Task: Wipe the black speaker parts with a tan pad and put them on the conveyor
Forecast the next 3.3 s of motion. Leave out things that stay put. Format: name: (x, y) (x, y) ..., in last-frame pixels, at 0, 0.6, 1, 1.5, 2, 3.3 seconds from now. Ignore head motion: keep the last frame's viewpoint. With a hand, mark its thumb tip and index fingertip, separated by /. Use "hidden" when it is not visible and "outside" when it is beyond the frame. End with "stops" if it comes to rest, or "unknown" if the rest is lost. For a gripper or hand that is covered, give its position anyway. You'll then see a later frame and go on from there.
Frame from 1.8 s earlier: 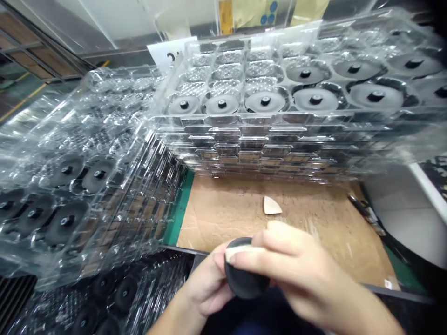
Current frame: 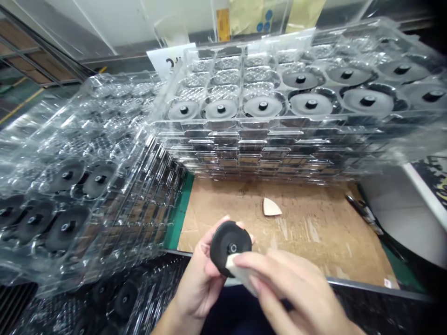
black oval speaker part: (231, 248) (239, 258) (236, 258) (233, 257) (247, 252) (240, 118)
tan wedge-shaped pad: (241, 270) (260, 235) (260, 249) hidden hidden (245, 232)
left hand: (226, 264)/(233, 220) (222, 266)/(243, 231) unknown
right hand: (256, 273)/(238, 254) (266, 239)/(256, 227) (288, 263)/(265, 243) (254, 231)/(244, 225) (268, 240)/(259, 230) (254, 192)/(256, 196)

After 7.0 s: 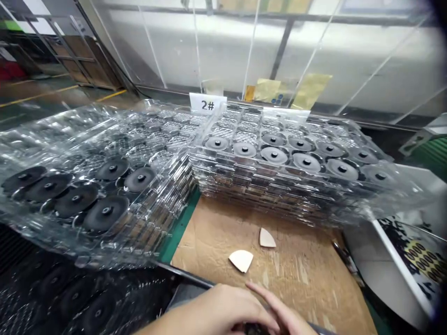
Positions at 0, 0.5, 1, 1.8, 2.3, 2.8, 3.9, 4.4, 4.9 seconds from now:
black oval speaker part: (250, 329) (224, 275) (209, 245) (250, 254) (253, 251) (248, 250) (238, 256) (258, 267) (262, 286)
tan wedge-shaped pad: (241, 261) (241, 261) (236, 262) hidden hidden hidden (236, 268) (274, 263) (262, 269)
left hand: outside (250, 331)/(258, 311) (198, 244)/(207, 229) (240, 250)/(243, 233) (248, 246)/(244, 233) (240, 244)/(239, 232) (240, 265)/(240, 237) (256, 275)/(252, 243) (266, 265)/(268, 258)
right hand: outside/(243, 285) (240, 319)/(230, 268) (239, 269)/(239, 256) (257, 247)/(241, 250) unknown

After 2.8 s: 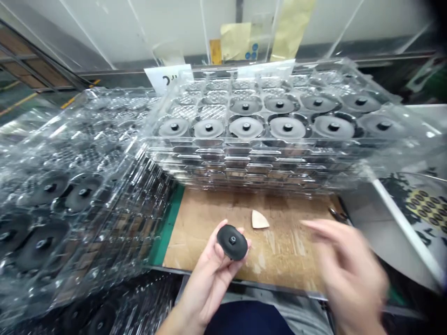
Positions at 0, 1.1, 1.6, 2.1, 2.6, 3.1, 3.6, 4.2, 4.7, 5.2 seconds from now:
black oval speaker part: (232, 242) (210, 260) (230, 273) (235, 296) (232, 266) (228, 269) (231, 282) (224, 273) (208, 272) (222, 286)
tan wedge-shaped pad: hidden (201, 280) (251, 263) (227, 284) (255, 256) (223, 235) (227, 268) (260, 245) (205, 246) (215, 269)
left hand: (219, 241)/(224, 223) (208, 276)/(216, 234) (221, 291)/(229, 240) (238, 271)/(246, 255) (210, 268)/(234, 239) (221, 274)/(222, 232) (228, 276)/(239, 244) (209, 280)/(230, 242) (207, 276)/(217, 237) (222, 270)/(241, 261)
right hand: (309, 240)/(300, 224) (219, 288)/(203, 267) (262, 289)/(246, 263) (242, 302)/(214, 297) (258, 260)/(249, 248) (231, 268)/(215, 239) (245, 279)/(219, 277) (262, 251)/(254, 236) (220, 277)/(204, 253) (233, 275)/(209, 271)

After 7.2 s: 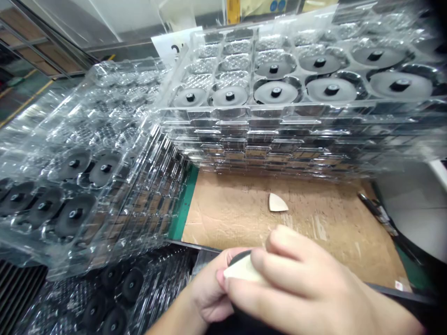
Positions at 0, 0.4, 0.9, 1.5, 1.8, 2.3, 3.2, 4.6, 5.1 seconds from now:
black oval speaker part: (250, 285) (247, 273) (247, 267) (243, 281) (242, 287) (245, 274) (295, 275) outside outside
tan wedge-shaped pad: (243, 271) (292, 235) (277, 242) (268, 243) (266, 243) (263, 229) (266, 227) stops
left hand: (263, 266)/(272, 254) (245, 264)/(262, 245) (239, 257)/(268, 257) (235, 290)/(257, 244) (221, 298)/(256, 250) (231, 234)/(272, 257) (283, 246)/(300, 257) (329, 266)/(336, 273) (306, 256)/(314, 261)
right hand: (265, 297)/(240, 285) (316, 250)/(293, 228) (287, 249)/(274, 233) (276, 250)/(263, 234) (273, 248)/(261, 232) (272, 233)/(264, 221) (296, 300)/(293, 245) outside (437, 270)/outside

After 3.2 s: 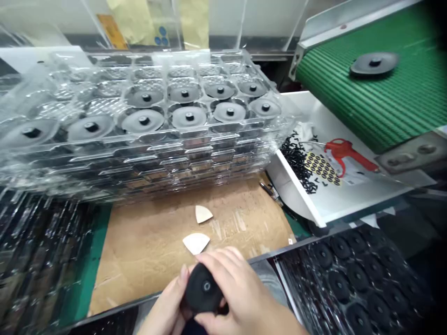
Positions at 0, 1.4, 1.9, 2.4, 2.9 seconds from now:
black oval speaker part: (205, 288) (324, 233) (316, 227) (313, 226) hidden
left hand: (191, 264)/(214, 264) (233, 260)/(243, 262) (215, 261)/(227, 261) (206, 261)/(218, 261) (151, 245)/(163, 234)
right hand: (202, 319)/(196, 261) (310, 228)/(322, 221) (302, 221)/(314, 217) (304, 232)/(327, 217) (352, 140)/(338, 110)

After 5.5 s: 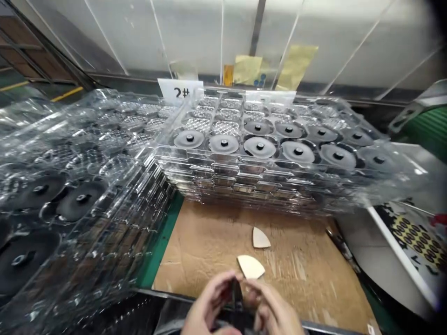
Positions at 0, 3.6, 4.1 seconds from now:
black oval speaker part: (236, 300) (234, 271) (231, 282)
left hand: (235, 329)/(233, 275) (225, 295)/(236, 252) (219, 293)/(230, 247)

